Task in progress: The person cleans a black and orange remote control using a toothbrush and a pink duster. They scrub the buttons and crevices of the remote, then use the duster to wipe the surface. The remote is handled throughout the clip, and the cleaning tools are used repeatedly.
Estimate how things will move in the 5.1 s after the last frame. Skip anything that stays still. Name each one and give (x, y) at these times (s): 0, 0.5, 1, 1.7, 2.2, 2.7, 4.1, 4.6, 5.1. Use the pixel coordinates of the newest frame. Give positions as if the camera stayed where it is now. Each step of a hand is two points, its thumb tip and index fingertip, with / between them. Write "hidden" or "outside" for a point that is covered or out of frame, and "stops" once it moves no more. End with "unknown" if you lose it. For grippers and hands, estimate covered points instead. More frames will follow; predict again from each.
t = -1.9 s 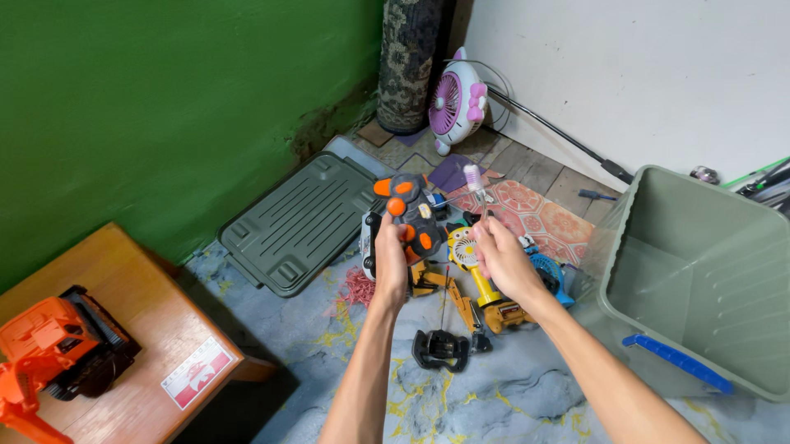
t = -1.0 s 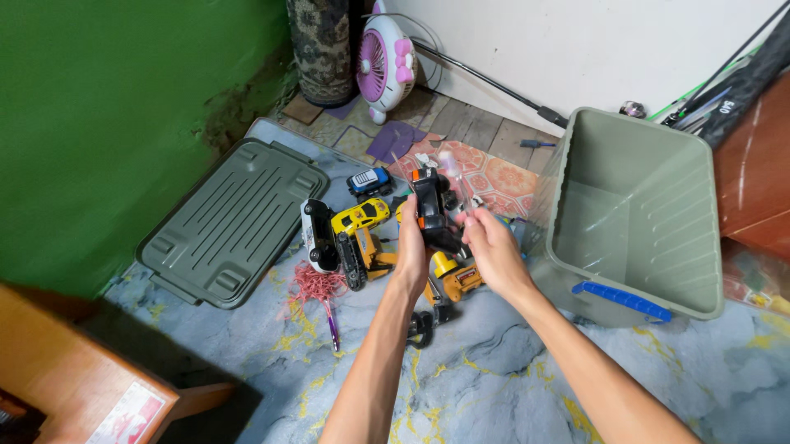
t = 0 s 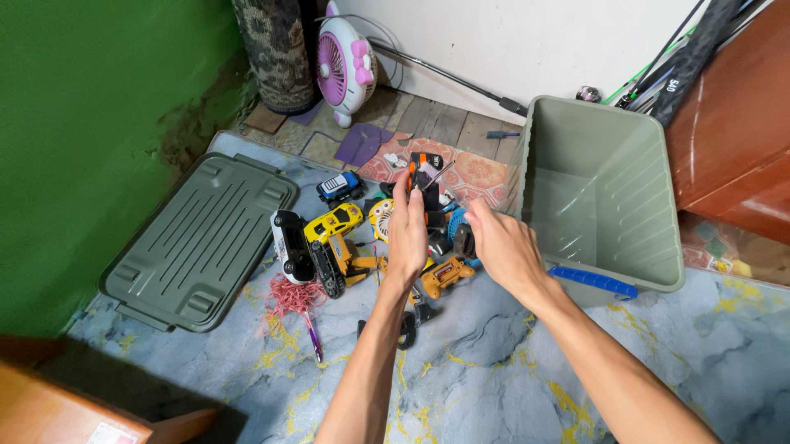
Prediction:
black and orange remote control: (428, 197) (425, 207) (429, 200) (433, 197) (431, 192) (415, 189) (415, 204) (422, 215) (438, 208)
clear toothbrush with pink head: (460, 215) (479, 190) (456, 208) (452, 193) (457, 187) (447, 213) (448, 233) (476, 214) (484, 189)
left hand: (413, 199)/(407, 181) (406, 199)/(412, 184) (422, 199)/(404, 168) (427, 199)/(410, 165) (420, 194)/(410, 162) (400, 187)/(390, 157) (385, 187)/(418, 191) (394, 199)/(430, 207) (417, 196)/(447, 195)
right hand: (471, 214)/(478, 213) (493, 202)/(496, 197) (463, 230)/(469, 236) (458, 212)/(464, 219) (461, 214)/(469, 220) (456, 237)/(466, 241) (467, 250)/(474, 251) (490, 233)/(500, 231) (484, 213)/(474, 219)

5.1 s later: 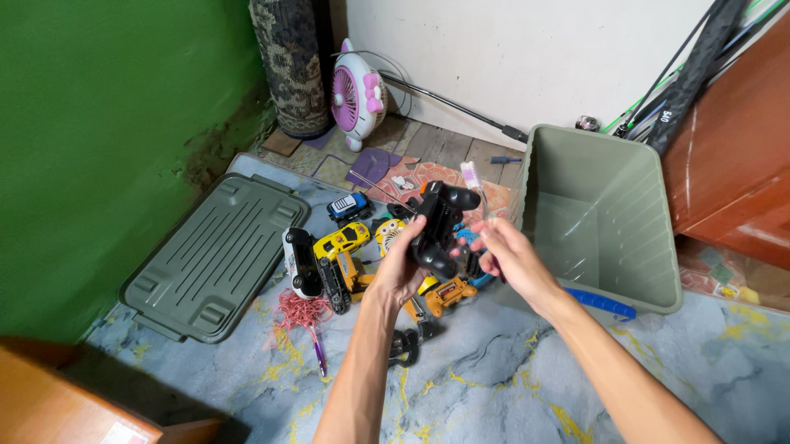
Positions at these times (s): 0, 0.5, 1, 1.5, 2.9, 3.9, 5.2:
black and orange remote control: (441, 227) (456, 228) (456, 235) (458, 224) (432, 211) (449, 169) (462, 158)
clear toothbrush with pink head: (484, 210) (488, 193) (469, 202) (439, 190) (381, 182) (429, 190) (444, 194)
left hand: (421, 215)/(449, 215) (432, 220)/(439, 213) (440, 227)/(431, 211) (461, 228)/(451, 223) (403, 214)/(391, 218) (431, 215)/(425, 213) (447, 217)/(440, 213)
right hand: (485, 232)/(475, 238) (483, 219)/(475, 215) (472, 221)/(460, 220) (450, 211)/(440, 204) (439, 217)/(432, 209) (464, 178)/(452, 169) (472, 168)/(462, 164)

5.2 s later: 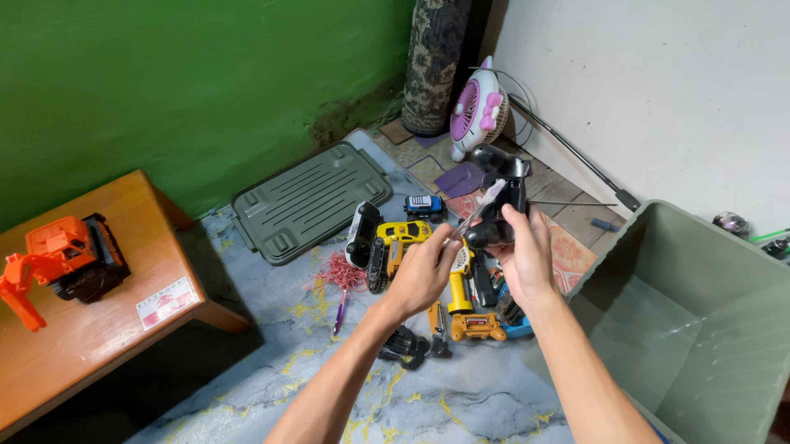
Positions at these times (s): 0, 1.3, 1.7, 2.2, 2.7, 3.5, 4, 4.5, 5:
black and orange remote control: (501, 197) (524, 214) (517, 212) (510, 206) (472, 212) (466, 171) (411, 154) (366, 167) (335, 177)
clear toothbrush with pink head: (467, 222) (473, 239) (468, 251) (448, 253) (433, 257) (405, 220) (384, 211) (334, 210) (321, 216)
left hand: (459, 242)/(457, 237) (457, 259)/(456, 253) (454, 266)/(453, 258) (433, 266)/(436, 260) (421, 265)/(425, 254) (399, 241)/(400, 238) (385, 232)/(386, 232) (334, 226)/(341, 231) (317, 233)/(324, 233)
right hand: (505, 210)/(500, 204) (533, 224)/(531, 218) (529, 224)/(526, 218) (524, 217)/(516, 208) (489, 221)/(480, 213) (466, 183)/(452, 175) (410, 168)/(419, 151) (365, 186)/(379, 163) (346, 189)/(343, 176)

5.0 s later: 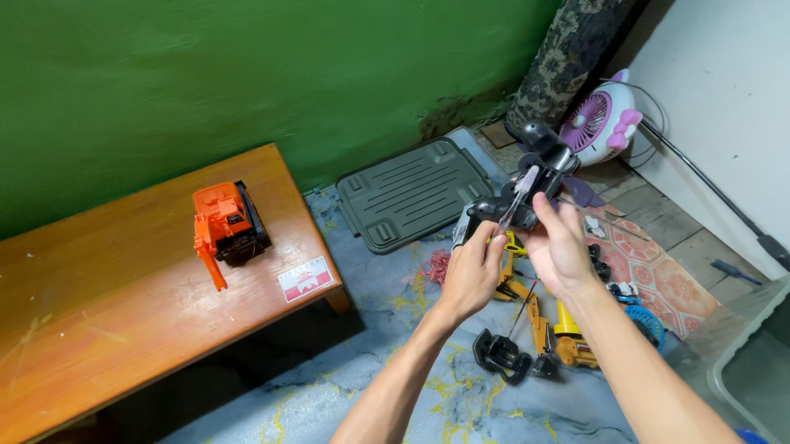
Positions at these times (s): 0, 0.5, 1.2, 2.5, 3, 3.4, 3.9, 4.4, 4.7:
black and orange remote control: (528, 181) (563, 181) (598, 170) (554, 224) (555, 223) (555, 228) (558, 208) (571, 194) (569, 199)
clear toothbrush with pink head: (505, 220) (516, 228) (535, 220) (503, 230) (508, 237) (519, 237) (528, 223) (521, 220) (515, 220)
left hand: (502, 237)/(501, 237) (505, 245)/(504, 245) (524, 243)/(525, 246) (483, 230)/(471, 230) (483, 241)/(474, 240) (499, 243)/(485, 240) (518, 235)/(512, 237) (508, 235)/(502, 239) (501, 230)/(495, 233)
right hand: (543, 196)/(534, 181) (567, 202)/(563, 175) (595, 199)/(588, 177) (569, 228)/(551, 201) (565, 231)/(553, 202) (561, 237)/(552, 207) (563, 226)/(563, 191) (574, 211)/(579, 176) (577, 221)/(574, 181)

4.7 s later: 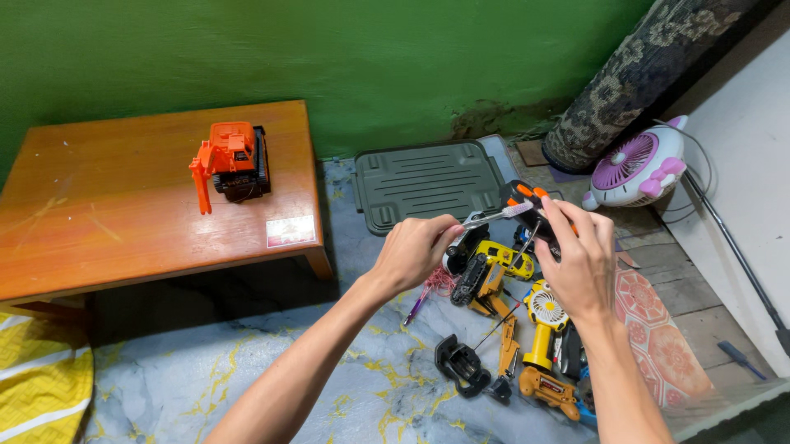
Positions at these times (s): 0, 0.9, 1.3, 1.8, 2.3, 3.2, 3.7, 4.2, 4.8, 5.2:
black and orange remote control: (538, 217) (535, 216) (537, 218) (535, 217) (507, 216) (517, 236) (520, 232) (523, 233) (553, 226) (538, 234)
clear toothbrush with pink head: (478, 222) (473, 219) (464, 204) (468, 203) (463, 178) (480, 224) (473, 217) (479, 236) (478, 238) (472, 243)
left hand: (460, 228)/(457, 231) (455, 222)/(452, 228) (448, 211)/(446, 217) (451, 212)/(448, 220) (484, 207)/(478, 201) (455, 233)/(451, 237) (451, 226)/(444, 231) (459, 241)/(453, 244) (456, 243)/(453, 249) (451, 246)/(443, 253)
right hand: (541, 241)/(546, 200) (547, 239)/(542, 211) (549, 240)/(545, 213) (545, 241)/(543, 211) (497, 248)/(510, 212) (552, 204)/(517, 201) (559, 200)/(521, 193) (561, 199)/(521, 192) (602, 197)/(561, 184) (577, 203)/(540, 195)

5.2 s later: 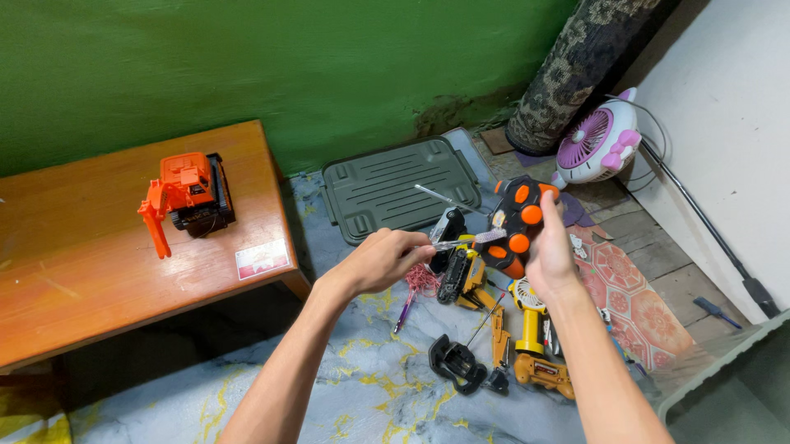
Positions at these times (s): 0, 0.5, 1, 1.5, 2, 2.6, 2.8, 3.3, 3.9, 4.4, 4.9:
black and orange remote control: (516, 226) (497, 230) (520, 216) (540, 200) (556, 204) (551, 204) (550, 204) (524, 217) (565, 203) (567, 204) (587, 192)
clear toothbrush with pink head: (452, 244) (456, 243) (469, 260) (484, 245) (476, 226) (473, 221) (485, 242) (463, 233) (458, 226) (482, 235) (481, 235)
left hand: (432, 250)/(425, 258) (440, 248)/(434, 253) (447, 265)/(444, 270) (462, 255)/(457, 261) (459, 246)/(458, 248) (459, 237)/(457, 243) (464, 250)/(459, 253) (440, 239)/(437, 246) (440, 241)/(441, 249) (462, 253)/(464, 266) (463, 256)/(466, 270)
right hand: (549, 190)/(513, 186) (526, 196)/(510, 190) (553, 186)/(525, 182) (596, 178)/(550, 158) (614, 193)/(577, 173) (609, 187)/(569, 162) (598, 182)/(551, 166) (565, 183)/(520, 177) (615, 180)/(571, 165) (614, 178)/(573, 168) (640, 166)/(603, 164)

